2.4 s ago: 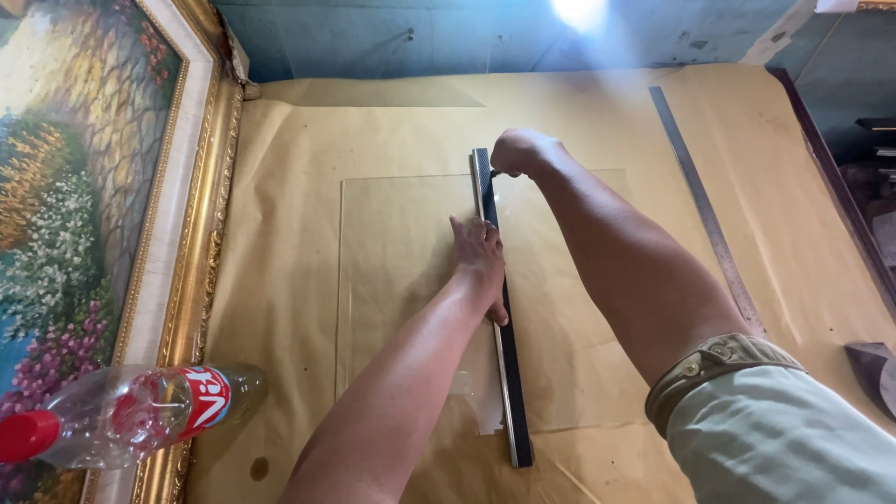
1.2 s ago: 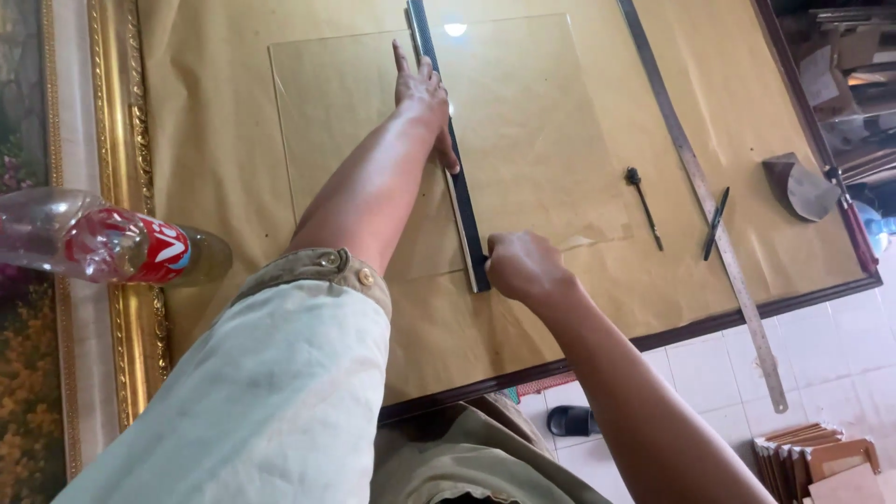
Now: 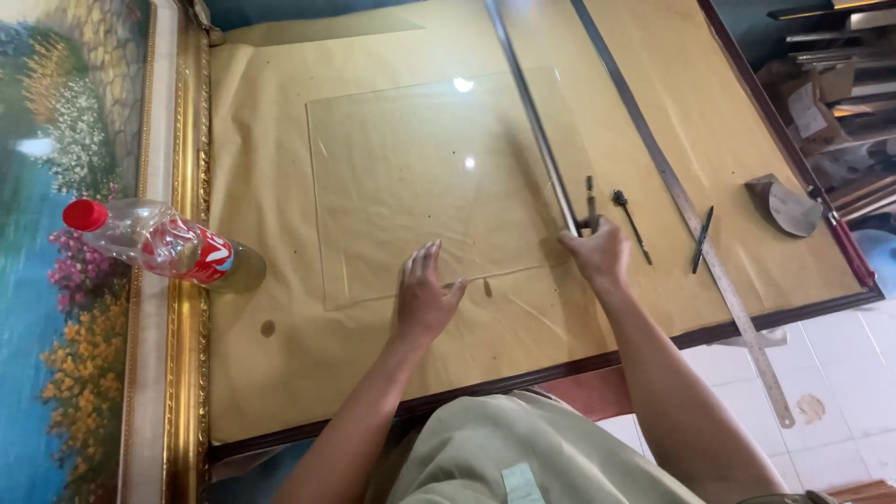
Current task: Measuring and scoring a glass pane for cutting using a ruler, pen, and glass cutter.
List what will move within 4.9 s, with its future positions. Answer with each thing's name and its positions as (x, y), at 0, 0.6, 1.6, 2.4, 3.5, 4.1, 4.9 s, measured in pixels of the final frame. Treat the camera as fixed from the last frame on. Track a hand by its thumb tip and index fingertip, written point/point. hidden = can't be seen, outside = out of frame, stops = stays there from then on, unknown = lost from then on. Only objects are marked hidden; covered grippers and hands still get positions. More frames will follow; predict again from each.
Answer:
black and silver straightedge: (532, 112) (594, 138) (606, 143) stops
pen-shaped glass cutter: (591, 206) (642, 202) (643, 183) stops
clear glass pane: (445, 185) (445, 185) (459, 177) (466, 159) (540, 146) (544, 153) (541, 158)
left hand: (463, 281)/(438, 241) (471, 280)/(449, 254) (344, 269)/(314, 279) (335, 259)/(347, 244) (425, 245)/(414, 227) (426, 263)/(428, 253) (445, 274)/(458, 304)
right hand: (559, 235)/(576, 229) (637, 207)/(655, 211) (599, 215)/(614, 203) (619, 192)/(600, 192) (560, 213)/(561, 196) (560, 221)/(562, 201) (561, 228)/(562, 208)

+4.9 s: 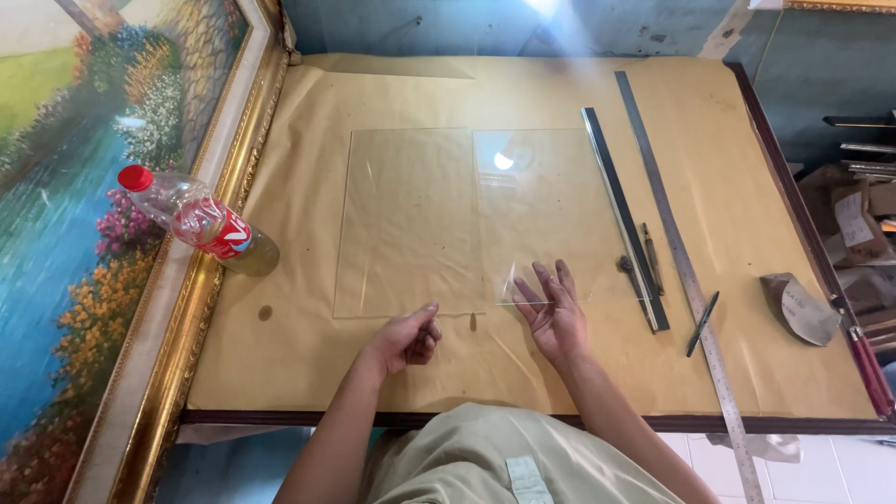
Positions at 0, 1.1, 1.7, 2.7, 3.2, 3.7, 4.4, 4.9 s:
long steel ruler: (682, 263) (682, 258) (698, 263) (820, 183) (791, 257) (788, 280) (792, 288) (799, 285)
left hand: (434, 302)/(439, 332) (444, 303)/(428, 273) (523, 329)/(512, 290) (485, 319)/(475, 306) (487, 319)/(482, 319) (499, 301)/(480, 310) (505, 296)/(483, 307) (502, 293)/(481, 303)
right hand: (552, 281)/(559, 263) (668, 284)/(679, 272) (680, 279)/(693, 269) (827, 179)/(849, 213) (785, 248)/(826, 264) (760, 269)/(794, 286) (764, 282)/(809, 302) (775, 276)/(816, 296)

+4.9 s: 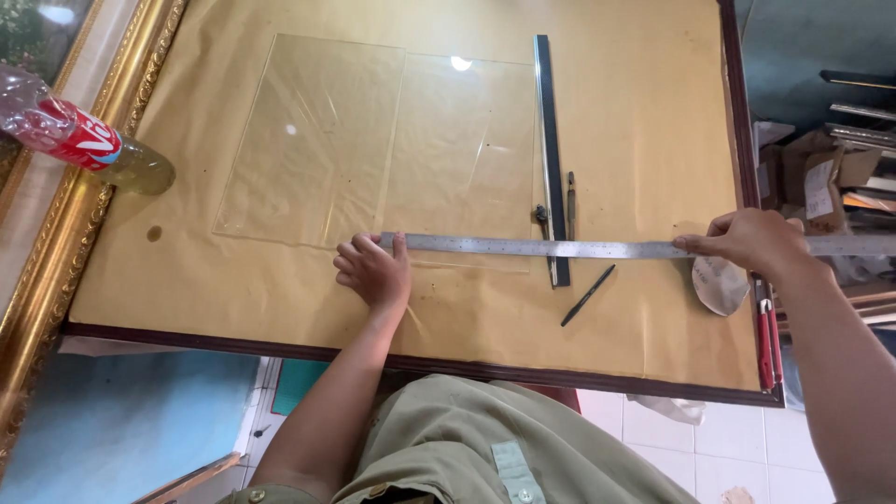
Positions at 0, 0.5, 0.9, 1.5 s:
long steel ruler: (675, 249) (754, 215) (664, 253) (627, 259)
left hand: (400, 235)/(374, 243) (439, 213)/(415, 201) (485, 264)/(479, 226) (409, 242)/(392, 213)
right hand: (674, 239)/(714, 264) (753, 209)/(766, 242) (654, 264)/(672, 254) (564, 242)/(572, 230)

